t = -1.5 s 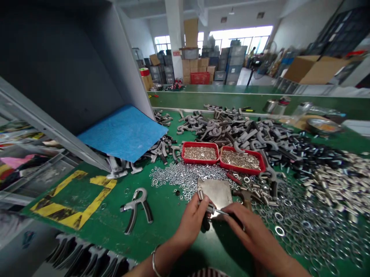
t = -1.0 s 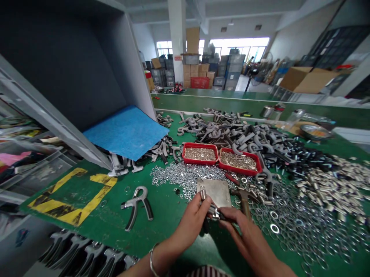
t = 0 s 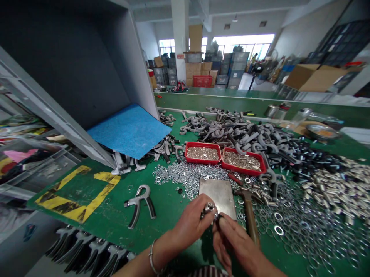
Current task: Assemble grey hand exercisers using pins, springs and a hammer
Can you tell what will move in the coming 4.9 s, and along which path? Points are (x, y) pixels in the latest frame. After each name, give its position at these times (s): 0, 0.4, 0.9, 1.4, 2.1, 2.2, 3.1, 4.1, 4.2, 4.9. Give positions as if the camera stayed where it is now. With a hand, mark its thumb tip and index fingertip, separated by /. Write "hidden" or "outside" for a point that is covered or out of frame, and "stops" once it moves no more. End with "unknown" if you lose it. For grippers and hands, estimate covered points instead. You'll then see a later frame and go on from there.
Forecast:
grey and black exerciser handle: (207, 217) (205, 222) (202, 217) (203, 218) (205, 215) (204, 215) (199, 224) (202, 215) stops
steel coil spring: (209, 207) (205, 199) (198, 200) (201, 204) (200, 200) (200, 200) (200, 199) (198, 201) (203, 204) (200, 200)
adjusting screw with black knob: (218, 219) (217, 219) (213, 221) (211, 220) (214, 217) (212, 217) (211, 220) (208, 219) (213, 216) (208, 216)
left hand: (214, 209)/(214, 214) (211, 204)/(212, 209) (205, 204)/(203, 211) (206, 206)/(204, 212) (205, 202)/(207, 207) (205, 203)/(205, 208) (206, 203)/(206, 210) (204, 205)/(202, 211) (207, 205)/(206, 210) (205, 202)/(202, 209)
right hand: (218, 220)/(214, 235) (213, 223)/(216, 228) (210, 231)/(212, 224) (214, 220)/(212, 223) (211, 221)/(213, 218) (211, 219)/(210, 222) (208, 225)/(212, 223) (209, 222)/(209, 232) (213, 215)/(215, 230) (208, 217)/(210, 229)

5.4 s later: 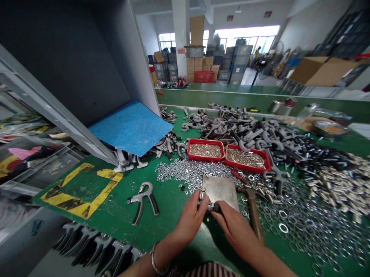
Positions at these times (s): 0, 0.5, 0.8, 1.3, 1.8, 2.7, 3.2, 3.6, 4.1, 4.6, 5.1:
grey and black exerciser handle: (208, 209) (205, 212) (208, 212) (207, 213) (205, 219) hidden hidden hidden (209, 210) (210, 212) (216, 207)
steel coil spring: (202, 195) (201, 194) (205, 198) (203, 196) (201, 205) hidden hidden hidden (208, 200) (207, 196) (209, 185)
adjusting screw with black knob: (215, 207) (215, 209) (215, 211) (215, 212) (216, 221) hidden hidden hidden (217, 215) (218, 216) (339, 210)
left hand: (207, 197)/(207, 202) (207, 197)/(209, 201) (208, 201)/(206, 206) (208, 200)/(207, 205) (207, 209)/(208, 212) unknown
right hand: (213, 214)/(215, 216) (213, 215)/(217, 217) (216, 203)/(216, 231) (214, 219)/(217, 219) (212, 228)/(208, 219) unknown

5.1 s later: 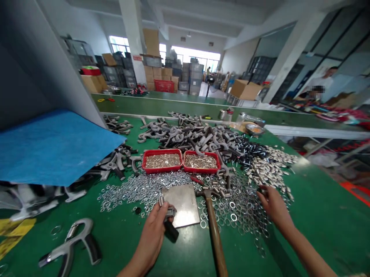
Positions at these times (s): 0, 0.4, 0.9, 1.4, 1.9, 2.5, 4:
grey and black exerciser handle: (169, 224) (173, 219) (180, 215) (174, 223) (175, 221) (169, 226) (168, 224)
steel coil spring: (161, 201) (166, 196) (171, 192) (165, 204) (169, 208) (164, 208) (160, 206)
adjusting screw with black knob: hidden hidden (211, 197) (188, 224) (183, 218) (177, 223) (171, 221)
left hand: (168, 205)/(171, 207) (173, 200)/(175, 202) (177, 195)/(183, 199) (163, 205)/(178, 214) (173, 212)/(177, 212) (169, 210)/(169, 216) (164, 208)/(165, 212)
right hand: (255, 194)/(255, 190) (238, 169)/(240, 165) (219, 195)/(216, 188) (191, 230)/(185, 217) (185, 219)/(181, 221) (175, 231)/(179, 234) (170, 222)/(171, 237)

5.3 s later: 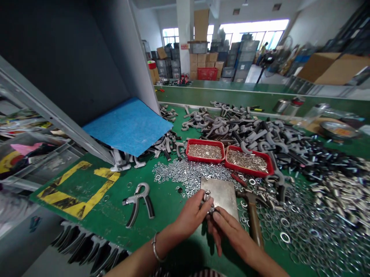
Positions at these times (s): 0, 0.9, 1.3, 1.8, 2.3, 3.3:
grey and black exerciser handle: (209, 212) (197, 177) stops
steel coil spring: (206, 196) (244, 198) (229, 195) (223, 197) (224, 204) (226, 224)
adjusting screw with black knob: (215, 212) hidden hidden hidden hidden (228, 186)
left hand: (212, 201)/(211, 204) (241, 201)/(249, 192) (230, 199)/(225, 201) (224, 199)/(219, 201) (220, 201)/(214, 206) (215, 213)/(218, 212)
right hand: (214, 213)/(210, 222) (249, 196)/(243, 205) (235, 200)/(228, 200) (225, 198)/(222, 200) (220, 202)/(222, 208) (229, 222)/(223, 223)

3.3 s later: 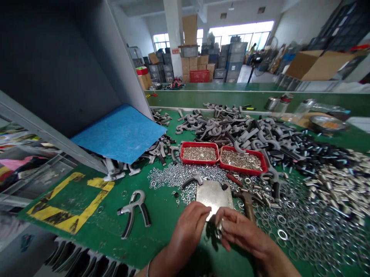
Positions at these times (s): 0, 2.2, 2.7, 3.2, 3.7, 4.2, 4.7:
steel coil spring: (220, 227) hidden (223, 248) (212, 229) (202, 213) (203, 218) (210, 224)
left hand: (210, 216)/(213, 215) outside (167, 176)/(168, 174) (189, 194)/(192, 196) (203, 212)/(204, 210) (205, 219)/(204, 215) (203, 233)/(211, 228)

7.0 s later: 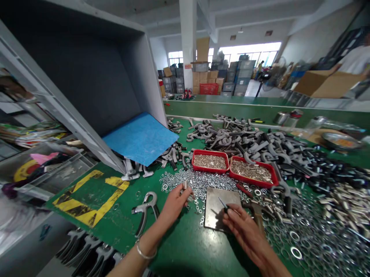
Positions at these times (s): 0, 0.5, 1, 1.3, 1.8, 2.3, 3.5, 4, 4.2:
grey and black exerciser handle: (185, 197) (194, 192) (202, 188) (207, 212) (207, 218) (215, 227) (207, 223) stops
steel coil spring: (185, 185) (197, 185) (206, 185) (212, 210) (199, 200) (209, 215) (205, 205) (204, 210) (207, 212)
adjusting screw with black knob: (225, 206) (219, 235) (231, 217) (227, 217) (223, 222) (224, 230) (216, 223) (214, 226) (213, 227)
left hand: (192, 187)/(192, 194) (202, 187)/(202, 189) (208, 190)/(207, 191) (217, 217)/(216, 217) (205, 203)/(210, 208) (216, 219)/(218, 221) (208, 210)/(208, 213) (206, 215)/(206, 219) (209, 218)/(208, 220)
right hand: (229, 213)/(228, 208) (226, 242)/(223, 239) (236, 221)/(234, 219) (231, 221)/(233, 218) (228, 227)/(227, 225) (224, 233)/(222, 234) (214, 224)/(214, 225) (213, 229)/(214, 233) (213, 226)/(212, 242)

